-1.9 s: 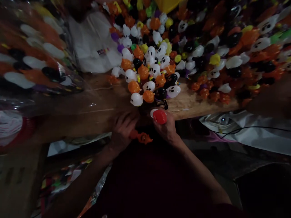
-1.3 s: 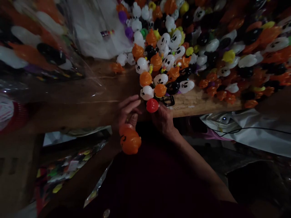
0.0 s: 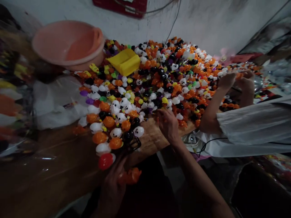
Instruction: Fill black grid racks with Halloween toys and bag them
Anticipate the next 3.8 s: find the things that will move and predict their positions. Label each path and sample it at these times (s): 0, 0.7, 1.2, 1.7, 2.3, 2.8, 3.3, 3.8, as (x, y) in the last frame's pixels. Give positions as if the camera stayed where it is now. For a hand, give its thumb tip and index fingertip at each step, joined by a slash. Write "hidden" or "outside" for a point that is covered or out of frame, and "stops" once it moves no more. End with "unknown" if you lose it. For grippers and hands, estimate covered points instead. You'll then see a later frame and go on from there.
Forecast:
orange pumpkin toy: (132, 176) (136, 164) (134, 187) (123, 193) (109, 200) (115, 214) (143, 188) (147, 173)
black ghost toy with green collar: hidden hidden (150, 126) (136, 150) (121, 147) (114, 155) stops
left hand: (123, 172)/(128, 156) (121, 165)/(124, 148) (129, 169)/(137, 156) unknown
right hand: (158, 114)/(154, 112) (153, 89)/(150, 90) (159, 127)/(157, 126) (140, 152)/(136, 150) (119, 153)/(120, 153) (118, 158)/(117, 159) (165, 117)/(161, 116) (168, 79)/(167, 80)

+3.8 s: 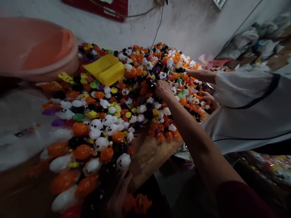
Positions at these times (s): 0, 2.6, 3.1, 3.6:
right hand: (157, 87)/(155, 87) (157, 103)/(157, 100) (147, 160)/(149, 156) (146, 169)/(144, 167)

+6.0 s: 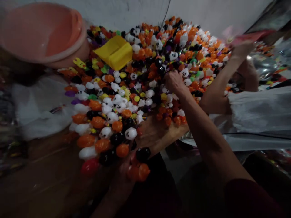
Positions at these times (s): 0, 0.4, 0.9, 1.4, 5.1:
orange pumpkin toy: hidden outside (132, 194) (125, 196) hidden
black skull toy: hidden (147, 193) (136, 174) (132, 173) hidden
white skull toy: hidden (153, 126) (150, 132) (139, 143) (135, 148)
right hand: (166, 80)/(165, 82) (159, 135)/(158, 133) (153, 143)/(153, 143) (135, 148)/(135, 149) (135, 102)/(129, 95)

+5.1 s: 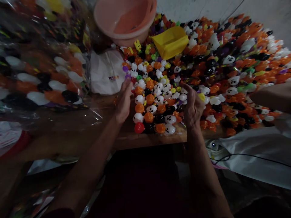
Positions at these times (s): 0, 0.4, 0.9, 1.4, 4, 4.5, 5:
left hand: (131, 84)/(132, 79) (150, 93)/(155, 91) (157, 97)/(157, 90) (97, 129)/(104, 126) (90, 134)/(95, 134) (95, 133)/(97, 133) (85, 154)/(93, 156)
right hand: (190, 92)/(180, 85) (166, 94)/(162, 93) (161, 92)/(158, 95) (159, 114)/(150, 112) unknown

